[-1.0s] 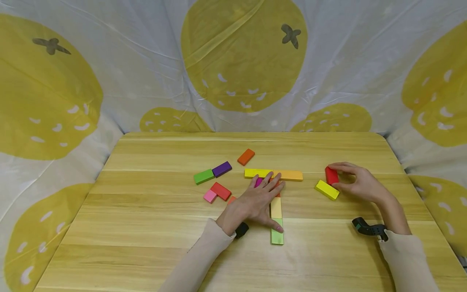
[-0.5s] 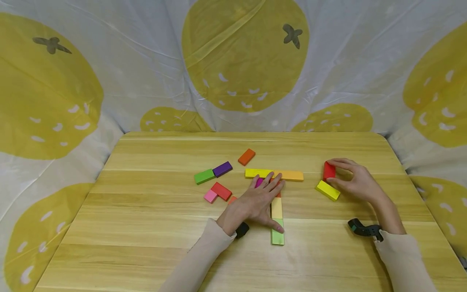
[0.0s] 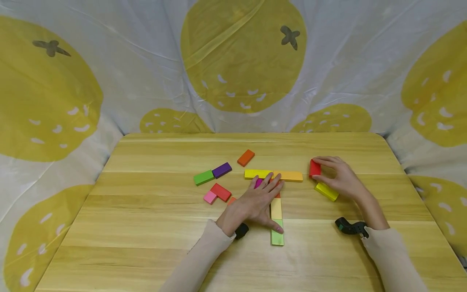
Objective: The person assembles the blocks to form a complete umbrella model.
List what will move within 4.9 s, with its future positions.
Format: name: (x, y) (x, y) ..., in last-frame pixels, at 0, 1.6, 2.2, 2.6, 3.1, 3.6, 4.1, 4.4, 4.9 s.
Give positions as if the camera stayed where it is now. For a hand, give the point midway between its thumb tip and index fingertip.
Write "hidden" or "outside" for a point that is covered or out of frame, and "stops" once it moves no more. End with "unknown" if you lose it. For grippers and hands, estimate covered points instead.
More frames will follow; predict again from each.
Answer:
yellow block: (327, 191) (327, 191) (327, 191) (327, 191) (327, 191) (325, 191) (326, 191) (329, 189) (334, 178)

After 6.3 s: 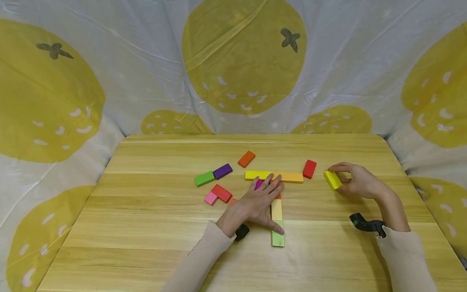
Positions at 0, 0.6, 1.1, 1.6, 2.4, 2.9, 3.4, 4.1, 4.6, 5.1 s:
yellow block: (333, 179) (332, 171) (326, 153) (317, 150) (308, 151) (306, 152) stops
right hand: (329, 182) (329, 173) (323, 154) (313, 150) (304, 149) (302, 150) stops

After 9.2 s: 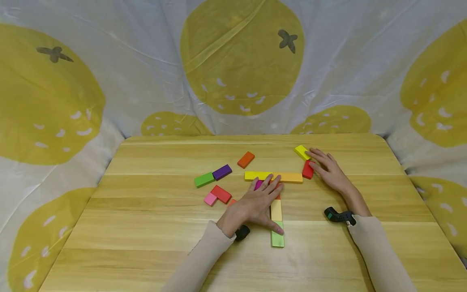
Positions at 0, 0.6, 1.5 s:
left hand: (279, 208) (267, 171) (241, 155)

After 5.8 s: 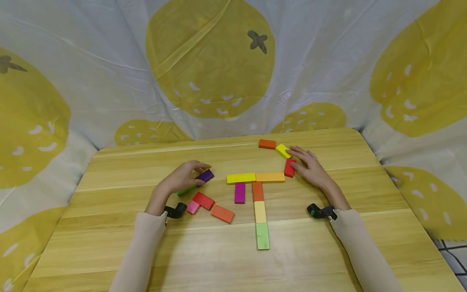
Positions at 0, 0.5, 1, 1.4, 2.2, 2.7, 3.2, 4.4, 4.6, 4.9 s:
dark purple block: (205, 177) (204, 178) (205, 177) (205, 178) (208, 177) (208, 174) (214, 168) (237, 153) (241, 151) (245, 150)
left hand: (203, 175) (202, 178) (202, 176) (199, 179) (205, 179) (202, 176) (205, 171) (229, 154) (233, 153) (238, 152)

